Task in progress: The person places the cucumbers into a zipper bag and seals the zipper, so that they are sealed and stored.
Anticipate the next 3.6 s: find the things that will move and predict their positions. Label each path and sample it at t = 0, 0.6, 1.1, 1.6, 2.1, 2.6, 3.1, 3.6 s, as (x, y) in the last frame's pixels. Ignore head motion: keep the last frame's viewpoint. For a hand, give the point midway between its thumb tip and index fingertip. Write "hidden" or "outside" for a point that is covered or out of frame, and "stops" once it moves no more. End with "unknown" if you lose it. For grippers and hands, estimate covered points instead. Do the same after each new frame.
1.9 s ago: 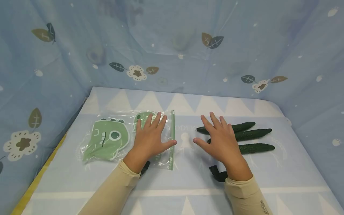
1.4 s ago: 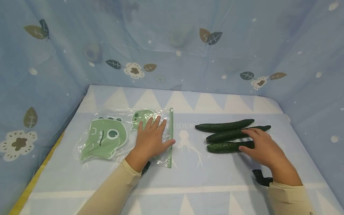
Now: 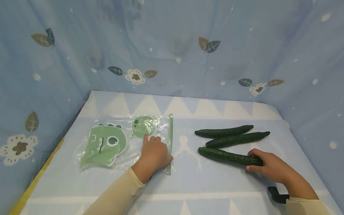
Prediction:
clear zipper bag with green dinosaur print: (127, 143) (127, 137) (127, 138) (126, 137) (129, 135) (127, 136) (132, 136) (139, 130)
dark green cucumber: (231, 158) (220, 153) (215, 157) (208, 157) (203, 153) (191, 152) (190, 151) (160, 137)
left hand: (164, 156) (160, 148) (159, 151) (158, 147) (159, 147) (160, 145) (162, 146) (173, 146)
right hand: (244, 163) (234, 161) (228, 165) (223, 165) (217, 159) (205, 156) (204, 155) (174, 150)

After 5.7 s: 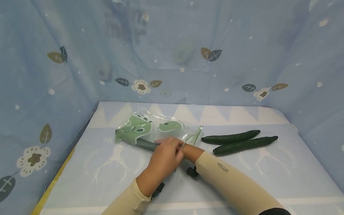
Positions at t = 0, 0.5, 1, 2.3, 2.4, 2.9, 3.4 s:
dark green cucumber: (246, 145) (246, 145) (245, 146) (235, 144) (231, 146) (225, 149) (216, 156)
left hand: (180, 148) (174, 142) (172, 143) (172, 142) (172, 142) (170, 138) (171, 139)
right hand: (170, 154) (203, 146) (254, 142) (250, 154) (245, 155) (241, 158) (232, 164)

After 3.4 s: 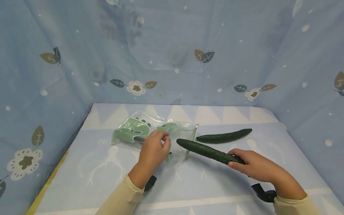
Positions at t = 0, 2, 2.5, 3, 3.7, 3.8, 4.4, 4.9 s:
dark green cucumber: (211, 153) hidden hidden (146, 136) stops
left hand: (167, 138) (174, 143) (174, 141) stops

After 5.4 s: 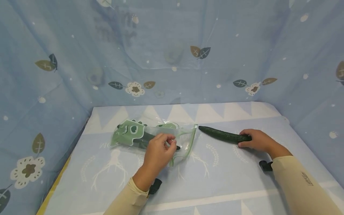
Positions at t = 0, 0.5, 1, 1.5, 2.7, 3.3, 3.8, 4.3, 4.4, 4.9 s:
clear zipper bag with green dinosaur print: (152, 136) (152, 136) (152, 135) (152, 136) (147, 134) (145, 133) (143, 134) (145, 134) (145, 134) (148, 134)
dark green cucumber: (226, 137) (227, 137) (222, 151) (191, 143) (153, 129) (151, 128) stops
right hand: (237, 141) (240, 145) (238, 158) (202, 152) (162, 137) (158, 131) (156, 131) (165, 136) (167, 138) (189, 132)

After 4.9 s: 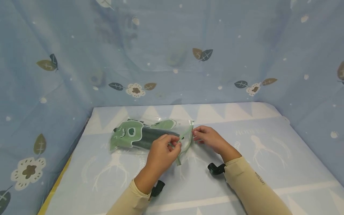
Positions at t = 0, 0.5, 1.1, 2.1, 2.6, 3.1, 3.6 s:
clear zipper bag with green dinosaur print: (150, 136) (151, 135) (153, 138) (153, 142) (153, 142) (153, 142) hidden
left hand: (178, 143) (179, 144) (182, 152) (188, 119) stops
right hand: (190, 133) (192, 122) (191, 123) (191, 123) (191, 125) (189, 133) unknown

